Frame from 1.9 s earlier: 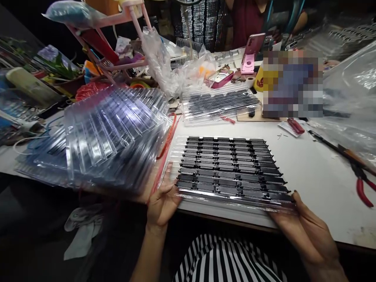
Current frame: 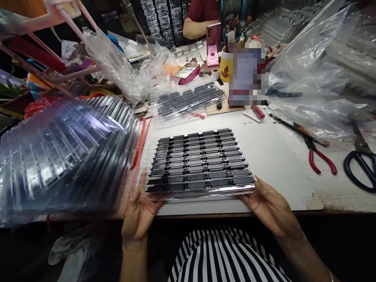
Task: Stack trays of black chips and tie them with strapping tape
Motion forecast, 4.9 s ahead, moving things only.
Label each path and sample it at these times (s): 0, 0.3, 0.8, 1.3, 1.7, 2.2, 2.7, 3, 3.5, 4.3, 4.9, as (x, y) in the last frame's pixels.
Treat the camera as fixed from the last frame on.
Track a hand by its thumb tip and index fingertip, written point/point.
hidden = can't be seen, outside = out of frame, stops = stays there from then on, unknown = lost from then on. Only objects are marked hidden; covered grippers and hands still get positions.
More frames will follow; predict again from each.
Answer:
clear tray of black chips: (197, 164) (196, 163) (197, 167) (194, 168) (194, 168) (192, 164) (195, 162) (194, 162) (195, 163) (187, 180) (188, 184)
left hand: (142, 188)/(144, 171) (143, 189)/(144, 171) (142, 188)/(144, 171) (138, 189)/(146, 172) (142, 189)/(146, 172) (138, 185)/(145, 170) (136, 183)/(145, 169) (135, 183)/(145, 169) (136, 182)/(146, 168) (129, 193)/(133, 177) (159, 212)/(148, 192)
right hand: (254, 177)/(243, 165) (255, 177)/(242, 164) (254, 179)/(248, 165) (255, 179)/(246, 171) (254, 181)/(241, 181) (256, 178)/(237, 182) (258, 176)/(239, 183) (261, 175)/(239, 184) (265, 175)/(245, 185) (224, 236)/(220, 251) (236, 165)/(225, 158)

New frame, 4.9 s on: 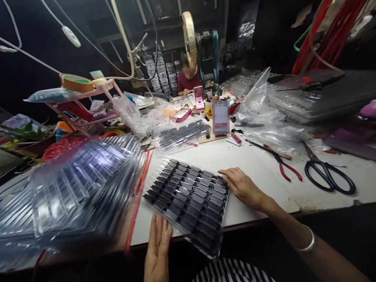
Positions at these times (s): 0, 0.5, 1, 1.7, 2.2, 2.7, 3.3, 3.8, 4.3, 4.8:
clear tray of black chips: (188, 200) (190, 204) (195, 195) (192, 195) (193, 192) (192, 189) (194, 189) (200, 192) (197, 190) (198, 189)
left hand: (164, 229)/(152, 213) (191, 176)/(186, 161) (152, 192)/(150, 180) (152, 197)/(150, 188) (146, 188)/(145, 177) (142, 188)/(137, 178) (143, 188)/(139, 177) unknown
right hand: (224, 178)/(216, 174) (195, 271)/(182, 237) (253, 202)/(242, 196) (231, 177)/(230, 162) (236, 174)/(229, 165) (237, 173)/(232, 166) (238, 173)/(232, 170) (238, 175)/(232, 173) (235, 175)/(229, 174) (244, 191)/(236, 176)

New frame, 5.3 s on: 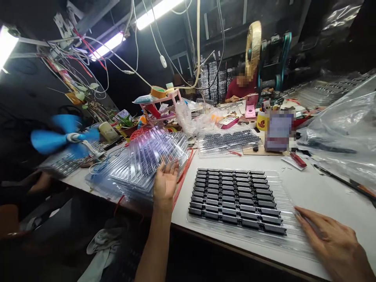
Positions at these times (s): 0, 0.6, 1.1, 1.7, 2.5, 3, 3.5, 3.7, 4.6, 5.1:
clear tray of black chips: (236, 199) (236, 199) (236, 199) (238, 199) (234, 198) (235, 199) (243, 223) (246, 239) (230, 205) (236, 205)
empty clear ribbed plastic tray: (156, 153) (207, 144) (243, 197) (240, 195) (233, 196) (233, 197) (240, 219) (244, 236) (231, 203) (236, 204)
left hand: (164, 163)/(166, 157) (180, 190)/(188, 182) (193, 188)/(193, 184) (198, 182)/(200, 172) (203, 185)/(199, 173) (201, 183)/(201, 176) (186, 228)/(199, 208) (186, 225)/(195, 210) (195, 173)/(190, 181) (215, 182)/(211, 169)

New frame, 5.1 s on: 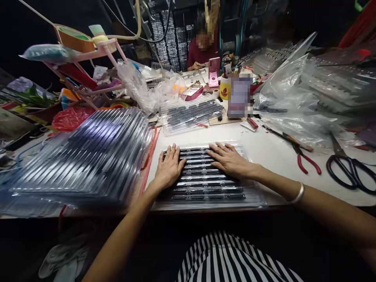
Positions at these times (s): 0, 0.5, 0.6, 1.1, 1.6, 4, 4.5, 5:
empty clear ribbed plastic tray: (206, 174) (205, 174) (203, 175) (200, 175) (199, 173) (270, 103) (279, 92) (269, 130)
left hand: (185, 159)/(179, 147) (181, 158)/(180, 148) (180, 159)/(180, 147) (190, 165)/(182, 150) (180, 162)/(178, 150) unknown
right hand: (213, 163)/(207, 151) (200, 158)/(200, 159) (197, 158)/(197, 160) (200, 173)/(197, 152) (210, 170)/(206, 153) (320, 153)/(311, 143) (313, 155)/(316, 136) (312, 166)/(311, 155)

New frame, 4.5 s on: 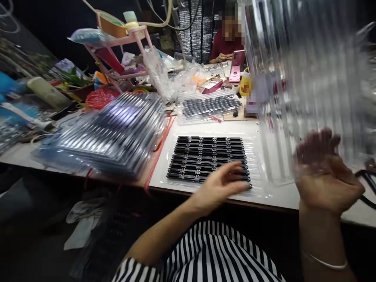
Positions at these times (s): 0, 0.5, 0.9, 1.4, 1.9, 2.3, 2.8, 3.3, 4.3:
empty clear ribbed plastic tray: (305, 86) (286, 126) (310, 91) (212, 110) (214, 160) (214, 160) (211, 160) (209, 161) (214, 160)
left hand: (249, 185)/(244, 163) (247, 179)/(242, 174) (254, 158)/(246, 158) (158, 144)/(163, 144) (168, 166)/(166, 158) (195, 149)/(190, 135) (200, 152)/(193, 138) (188, 141)/(184, 130) (177, 149)/(178, 153)
right hand: (330, 157)/(338, 137) (327, 171)/(328, 160) (275, 153)/(279, 149) (288, 151)/(284, 130) (266, 177)/(263, 170) (221, 164)/(219, 139) (213, 170)/(211, 146) (205, 165)/(204, 143) (205, 164)/(204, 143)

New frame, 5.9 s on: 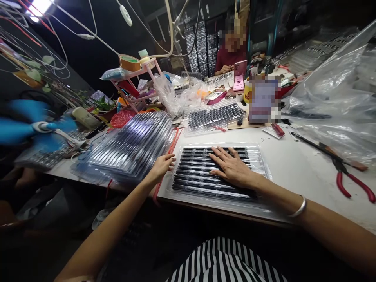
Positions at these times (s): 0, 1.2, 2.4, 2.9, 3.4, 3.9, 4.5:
empty clear ribbed plastic tray: (217, 172) (217, 171) (205, 170) (206, 168) (211, 169) (212, 166) (208, 169)
left hand: (174, 158)/(176, 155) (173, 158)/(174, 155) (170, 156)/(175, 154) (180, 156)/(181, 157) (180, 162)/(180, 160) stops
right hand: (210, 171)/(209, 154) (214, 161)/(213, 151) (254, 172)/(252, 162) (255, 173)/(252, 163) stops

